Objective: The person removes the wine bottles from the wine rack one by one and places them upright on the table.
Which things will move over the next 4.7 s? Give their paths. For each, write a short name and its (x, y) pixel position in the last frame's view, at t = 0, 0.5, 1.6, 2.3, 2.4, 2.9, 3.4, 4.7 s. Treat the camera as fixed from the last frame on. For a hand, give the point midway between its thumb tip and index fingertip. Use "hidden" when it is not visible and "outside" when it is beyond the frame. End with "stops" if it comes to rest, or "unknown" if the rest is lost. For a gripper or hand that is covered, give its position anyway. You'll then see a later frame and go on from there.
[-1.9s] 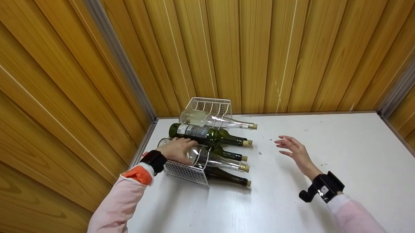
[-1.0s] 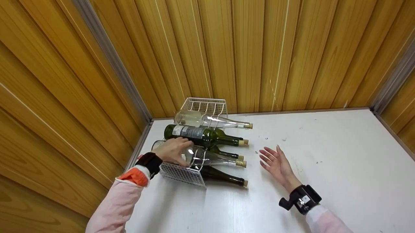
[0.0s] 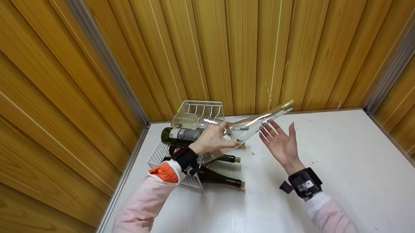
clear glass wine bottle: (239, 133) (253, 135) (269, 131) (273, 134) (273, 134) (288, 130) (303, 118) (308, 113)
left hand: (237, 139) (251, 142) (269, 143) (276, 149) (275, 150) (260, 158) (248, 164) (249, 166)
right hand: (283, 123) (291, 116) (287, 100) (272, 110) (271, 110) (287, 107) (305, 96) (314, 93)

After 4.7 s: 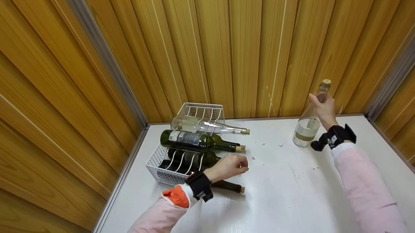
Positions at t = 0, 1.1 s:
right hand: (316, 99) (325, 87)

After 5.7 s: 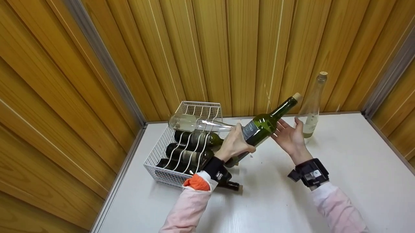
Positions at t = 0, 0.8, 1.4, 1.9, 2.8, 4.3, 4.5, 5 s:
green wine bottle: (257, 131) (262, 135) (269, 139) (271, 140) (287, 134) (286, 119) stops
left hand: (253, 142) (260, 147) (268, 155) (272, 154) (266, 156) (260, 159) stops
right hand: (289, 119) (296, 102) (287, 106) (286, 109) (295, 106) (292, 95) (291, 94) (291, 91)

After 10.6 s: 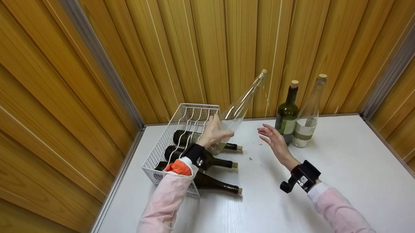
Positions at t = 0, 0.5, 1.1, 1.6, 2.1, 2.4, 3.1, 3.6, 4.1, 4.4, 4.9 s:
clear glass wine bottle: hidden (245, 127) (253, 136) (258, 139) (262, 142) (263, 144) (266, 147) (272, 153) (289, 152) (303, 146) (313, 138)

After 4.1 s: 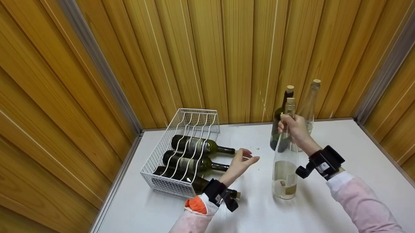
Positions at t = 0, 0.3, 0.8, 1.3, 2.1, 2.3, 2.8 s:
clear glass wine bottle: (286, 155) (299, 150) (309, 142) (310, 139) (310, 136) stops
left hand: (258, 159) (258, 160) (256, 163) (255, 164) (255, 166) stops
right hand: (286, 121) (300, 119) (314, 115) (317, 114) (319, 112) stops

